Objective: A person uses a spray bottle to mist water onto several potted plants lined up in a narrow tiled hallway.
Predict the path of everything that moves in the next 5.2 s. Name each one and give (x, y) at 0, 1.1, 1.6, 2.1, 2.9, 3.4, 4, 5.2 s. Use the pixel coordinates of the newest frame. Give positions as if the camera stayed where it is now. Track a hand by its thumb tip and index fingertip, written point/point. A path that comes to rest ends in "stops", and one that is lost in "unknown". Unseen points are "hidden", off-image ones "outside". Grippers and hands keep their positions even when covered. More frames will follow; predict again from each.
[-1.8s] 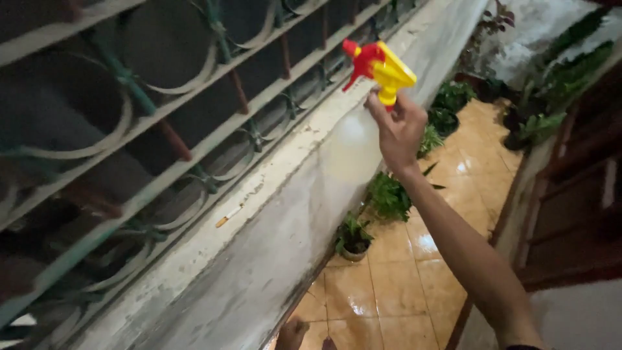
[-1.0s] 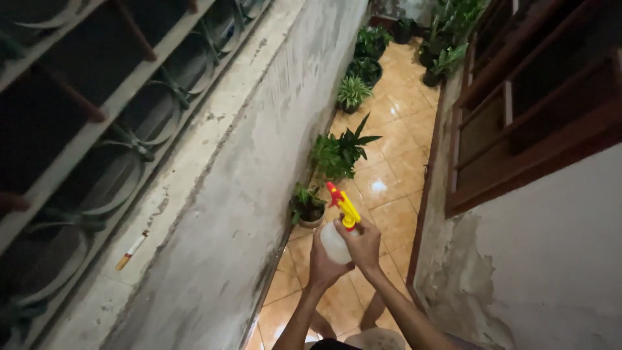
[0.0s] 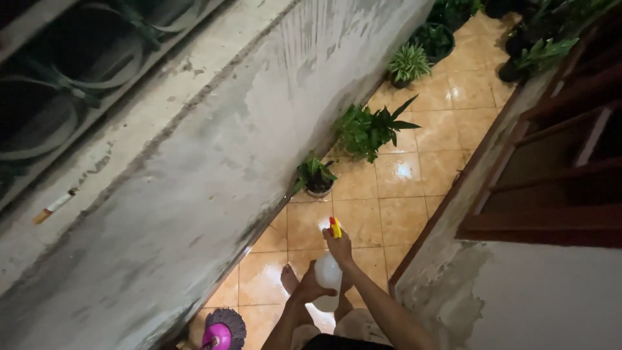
spray bottle with yellow and red trigger head: (329, 269) (351, 255) (358, 250) (359, 245) (362, 257) (359, 265) stops
left hand: (338, 293)/(324, 260) (365, 275)/(340, 241) (373, 274)/(347, 239) (374, 269)/(349, 234) (374, 282)/(352, 247) (372, 289)/(352, 254) (368, 291)/(347, 255) (367, 288)/(345, 252)
right hand: (326, 229)/(329, 236) (347, 230)/(351, 232) (361, 222)/(359, 213) (362, 217)/(358, 210) (351, 222)/(355, 224) (348, 228)/(355, 230) (343, 230)/(351, 234) (343, 229)/(347, 232)

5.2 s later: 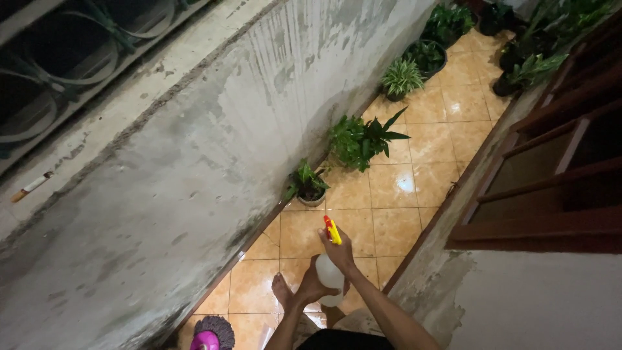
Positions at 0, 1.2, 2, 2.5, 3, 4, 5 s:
spray bottle with yellow and red trigger head: (330, 266) (330, 250) (327, 259) (325, 259) (331, 258) (337, 258) (341, 261)
left hand: (342, 291)/(324, 255) (351, 267)/(316, 248) (346, 275)/(309, 259) (349, 277)/(309, 259) (339, 270)/(310, 248) (327, 216)/(335, 216) (351, 283)/(346, 247)
right hand: (320, 231)/(324, 234) (334, 218)/(333, 222) (317, 228)/(322, 226) (324, 232)/(322, 227) (329, 224)/(327, 222) (326, 230)/(326, 227) (340, 235)/(336, 234)

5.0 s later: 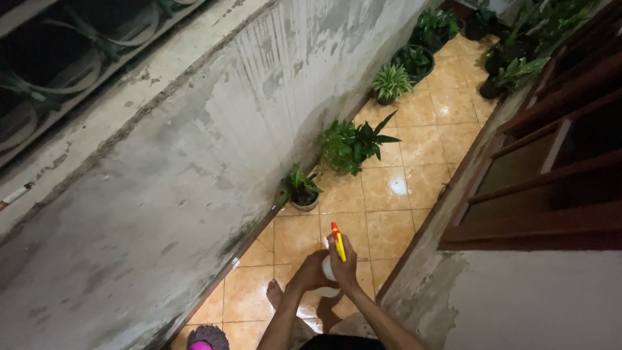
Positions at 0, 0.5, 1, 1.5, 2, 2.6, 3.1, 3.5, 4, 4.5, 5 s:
left hand: (344, 288)/(339, 252) (349, 282)/(338, 248) (333, 215)/(343, 209) (352, 217)/(350, 212) (355, 217)/(353, 214) (352, 221)/(348, 215) (349, 224)/(347, 215) (348, 226)/(341, 217) (349, 227)/(341, 219) (349, 227)/(345, 219) (344, 229)/(346, 213)
right hand: (332, 239)/(328, 238) (327, 234)/(329, 239) (332, 227)/(336, 229) (341, 234)/(343, 236) (342, 235)/(344, 235) (341, 236)/(343, 238) (341, 238)/(342, 238) stops

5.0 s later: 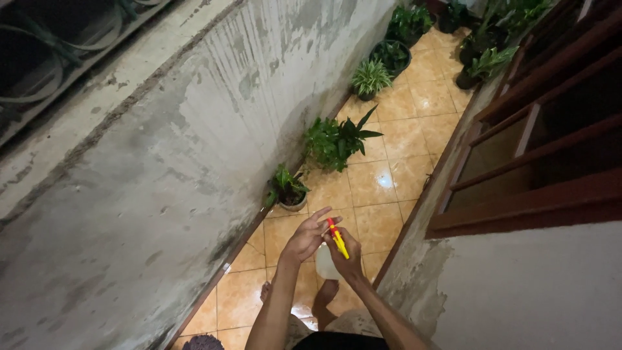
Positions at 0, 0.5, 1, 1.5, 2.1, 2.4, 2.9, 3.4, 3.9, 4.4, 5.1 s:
spray bottle with yellow and red trigger head: (329, 259) (330, 260) (328, 259) (328, 258) (328, 259) (327, 262) (315, 282) (311, 282) (312, 282) (309, 281) (301, 277)
left hand: (330, 223)/(331, 208) (331, 225)/(333, 210) (329, 223)/(330, 208) (331, 222)/(329, 209) (327, 220)/(323, 210) (335, 284)/(329, 249) (325, 288)/(319, 266) (321, 285)/(314, 265) (321, 283)/(314, 268) (318, 283)/(311, 270) (311, 280)/(303, 269)
right hand: (325, 236)/(327, 234) (325, 237)/(328, 238) (323, 238)/(325, 235) (324, 236)/(326, 235) (322, 234)/(324, 233) (323, 230)/(323, 229) (303, 239)/(308, 244) (298, 237)/(307, 248) (302, 236)/(306, 246) (297, 238)/(303, 246) (295, 230)/(300, 241)

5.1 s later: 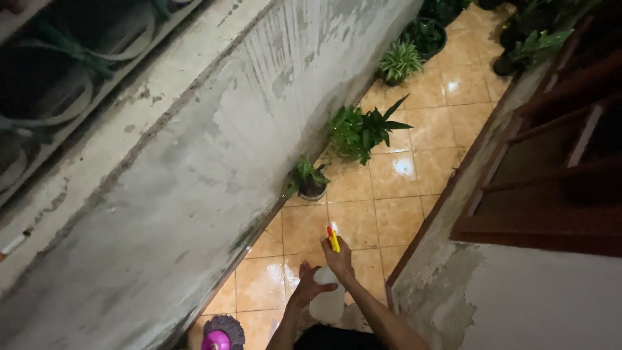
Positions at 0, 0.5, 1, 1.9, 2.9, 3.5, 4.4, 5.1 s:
spray bottle with yellow and red trigger head: (328, 283) (314, 280) (310, 280) (318, 269) (316, 279) (314, 284) stops
left hand: (338, 286)/(328, 273) (323, 289)/(317, 273) (319, 292)/(315, 272) (332, 282)/(320, 260) (325, 285)/(321, 267) (322, 290)/(318, 270) (318, 297)/(315, 274) (319, 301)/(317, 275)
right hand: (323, 236)/(327, 247) (313, 239)/(319, 245) (308, 246)/(313, 241) (322, 232)/(323, 248) (306, 237)/(314, 238) (303, 247)/(312, 243) (323, 251)/(311, 239) (327, 231)/(317, 241)

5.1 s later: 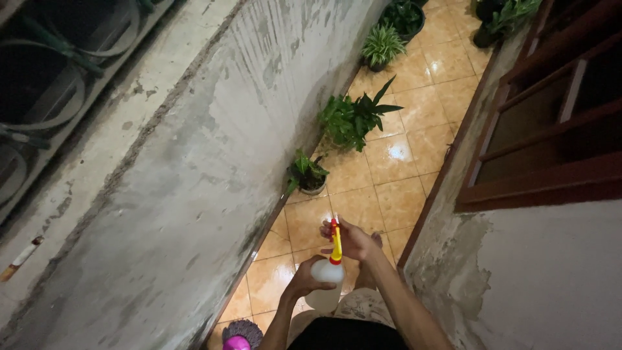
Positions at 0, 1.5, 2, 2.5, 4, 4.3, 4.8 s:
right hand: (335, 215)/(327, 226) (319, 232)/(322, 237) (317, 234)/(323, 234) (328, 219)/(329, 228) (314, 234)/(327, 223) stops

